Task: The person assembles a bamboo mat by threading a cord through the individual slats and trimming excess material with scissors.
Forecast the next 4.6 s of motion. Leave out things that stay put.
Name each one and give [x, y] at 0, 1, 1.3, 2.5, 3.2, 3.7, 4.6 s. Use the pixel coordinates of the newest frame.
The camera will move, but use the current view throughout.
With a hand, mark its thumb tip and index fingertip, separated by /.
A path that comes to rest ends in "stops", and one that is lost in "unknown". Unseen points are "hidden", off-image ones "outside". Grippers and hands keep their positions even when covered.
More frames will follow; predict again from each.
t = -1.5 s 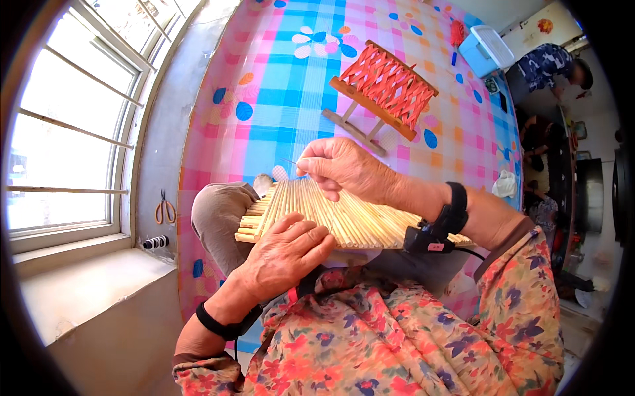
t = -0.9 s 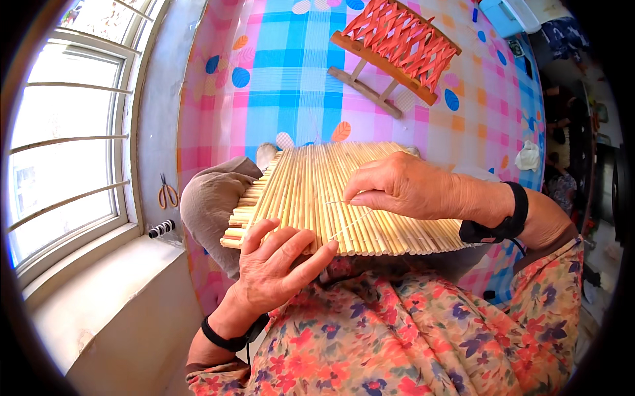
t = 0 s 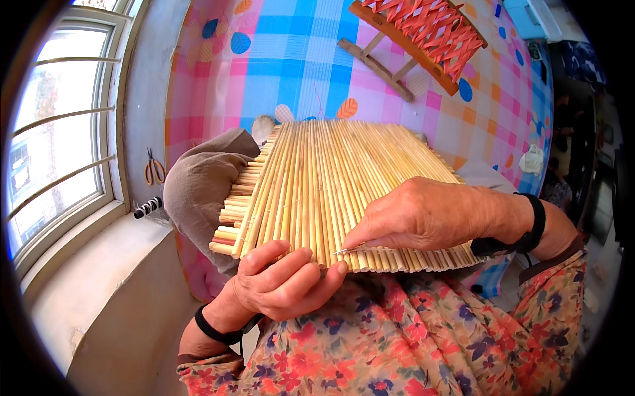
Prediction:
bamboo slat mat: [335, 186] [333, 188] [329, 192] [313, 193] [331, 221] [326, 213] [333, 222]
needle with thin cord: [348, 250] [348, 254] [348, 256] hidden [357, 225] [358, 227] hidden
left hand: [323, 266]/[340, 271] [323, 277]/[341, 273] [319, 277]/[339, 278] [326, 271]/[339, 273] [326, 257]/[344, 249] [332, 259]/[349, 250] [330, 254]/[344, 249]
right hand: [372, 253]/[348, 248] [371, 256]/[355, 252] [371, 256]/[353, 254] [377, 245]/[376, 241] [395, 209]/[392, 210] [395, 215]/[389, 216] [379, 217]/[365, 214]

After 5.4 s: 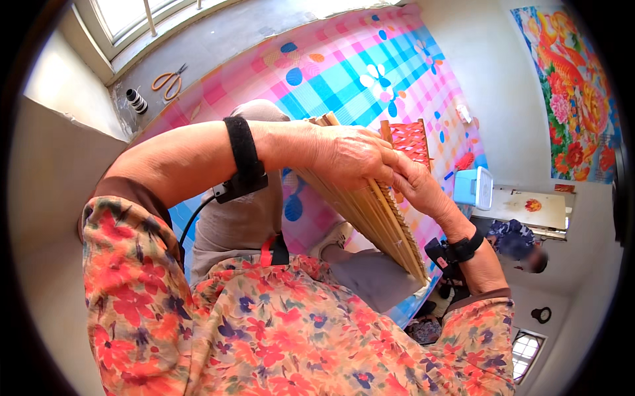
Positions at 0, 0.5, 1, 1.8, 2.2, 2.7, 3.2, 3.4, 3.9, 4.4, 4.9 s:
bamboo slat mat: [362, 203] [370, 189] [376, 179] [378, 184] [388, 182] [466, 226] [458, 212] [455, 210] [453, 210] [416, 194] [380, 190]
left hand: [370, 183]/[395, 189] [385, 159]/[409, 171] [393, 148]/[414, 162] [388, 160]/[409, 169] [401, 157]/[417, 162] [455, 166]/[476, 157] [439, 148]/[458, 137] [435, 143]/[455, 131] [424, 152]/[447, 134] [390, 153]/[404, 139] [365, 150]/[374, 133]
right hand: [387, 173]/[378, 154] [400, 156]/[395, 141] [407, 149]/[402, 132] [401, 158]/[391, 141] [425, 214]/[438, 189] [512, 216]/[518, 192] [513, 195]/[515, 169] [509, 191]/[512, 165] [506, 192]/[508, 167] [462, 179]/[471, 162] [382, 167]/[386, 163]

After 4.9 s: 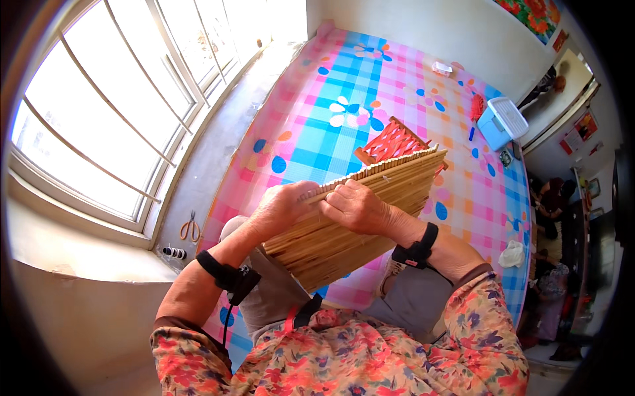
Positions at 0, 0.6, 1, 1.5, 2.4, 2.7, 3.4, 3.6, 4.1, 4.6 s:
bamboo slat mat: [347, 230] [352, 226] [367, 220] [365, 225] [369, 217] [370, 217] [376, 219] [385, 236] [409, 258] [411, 259]
needle with thin cord: hidden [338, 202] [335, 212] [333, 223] hidden hidden hidden hidden [365, 287] [371, 295]
left hand: [313, 208]/[316, 188] [316, 209]/[317, 189] [320, 214]/[321, 193] [312, 224]/[312, 204] [308, 227]/[307, 213] [310, 228]/[309, 214] [316, 234]/[316, 218] [328, 250]/[330, 236] [350, 287]/[356, 272] [352, 289]/[361, 273]
right hand: [335, 212]/[334, 207] [363, 189]/[361, 190] [354, 190]/[345, 198] [347, 209]/[340, 210] [340, 232]/[336, 226] [336, 232]/[330, 223] [342, 237]/[338, 230] [351, 255]/[347, 247] [369, 291]/[365, 283] [377, 307]/[371, 305]

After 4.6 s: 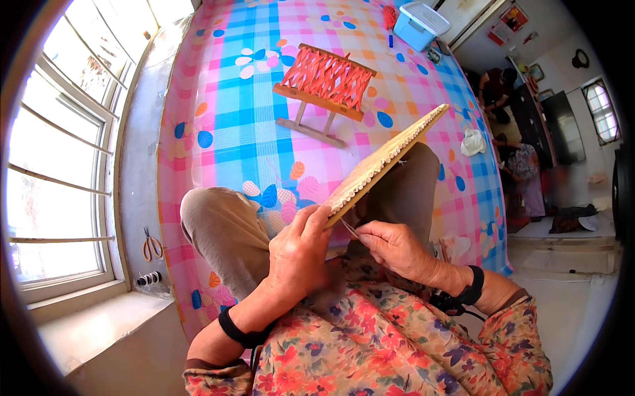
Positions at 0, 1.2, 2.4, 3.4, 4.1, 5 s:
bamboo slat mat: [375, 173] [368, 170] [350, 200] [358, 181] [348, 190] [293, 200]
needle with thin cord: [349, 229] [345, 225] [357, 260] [348, 241] [327, 210] hidden
left hand: [326, 230]/[327, 209] [320, 233]/[325, 208] [327, 278]/[338, 249] [325, 244]/[332, 220] [332, 248]/[338, 220] [295, 234]/[307, 210]
right hand: [361, 238]/[354, 239] [355, 232]/[353, 234] [363, 256]/[351, 255] [355, 236]/[343, 237] [345, 215]/[337, 221] [308, 198]/[320, 202]

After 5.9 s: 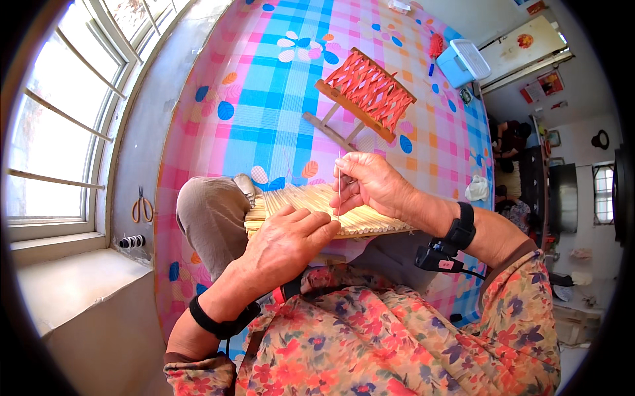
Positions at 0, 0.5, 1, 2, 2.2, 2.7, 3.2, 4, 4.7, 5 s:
bamboo slat mat: [322, 208] [319, 218] [319, 216] [322, 213] [325, 213] [334, 214] [361, 206] [380, 189] [376, 212] [373, 217]
needle with thin cord: [338, 180] [337, 210] [335, 238] [345, 224] hidden hidden hidden hidden hidden [349, 218]
left hand: [320, 243]/[334, 226] [316, 260]/[332, 239] [317, 260]/[328, 244] [319, 261]/[330, 243] [320, 259]/[332, 239] [333, 236]/[335, 220] [323, 213]/[322, 215] [352, 242]/[358, 242] [368, 243]/[373, 248] [364, 239]/[369, 245]
right hand: [338, 159]/[333, 175] [324, 198]/[328, 206] [351, 238]/[355, 234] [348, 226]/[345, 225] [346, 199]/[347, 203] [346, 213]/[343, 211] [406, 232]/[405, 202] [438, 193]/[436, 185] [450, 203]/[443, 190] [452, 208]/[446, 191]

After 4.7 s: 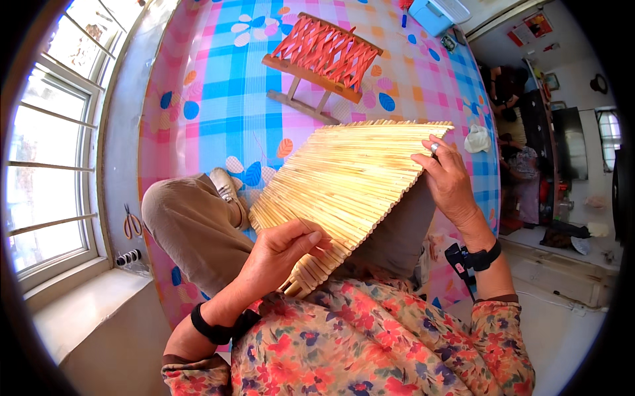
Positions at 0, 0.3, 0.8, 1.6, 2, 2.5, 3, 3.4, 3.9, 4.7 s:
bamboo slat mat: [342, 188] [340, 195] [335, 191] [325, 192] [325, 192] [325, 192] [325, 192] [325, 192] [322, 187] [318, 181]
orange-handled scissors: [131, 222] [131, 222] [131, 222] [131, 222] [131, 222] [135, 219] [134, 221] [136, 224] [138, 218] [128, 237]
left hand: [316, 234]/[326, 239] [312, 229]/[322, 235] [310, 226]/[319, 231] [281, 223]/[284, 220] [149, 178]/[148, 170] [144, 229]/[133, 225] [141, 224]/[136, 227] [140, 218]/[143, 225] [143, 220]/[140, 225] [116, 212]/[116, 205]
right hand: [430, 168]/[418, 155] [434, 174]/[420, 155] [437, 166]/[425, 146] [442, 169]/[434, 154] [439, 197]/[435, 186] [442, 196]/[439, 184] [433, 201]/[430, 190] [433, 203]/[428, 192] [421, 176]/[401, 183] [394, 167]/[378, 160]

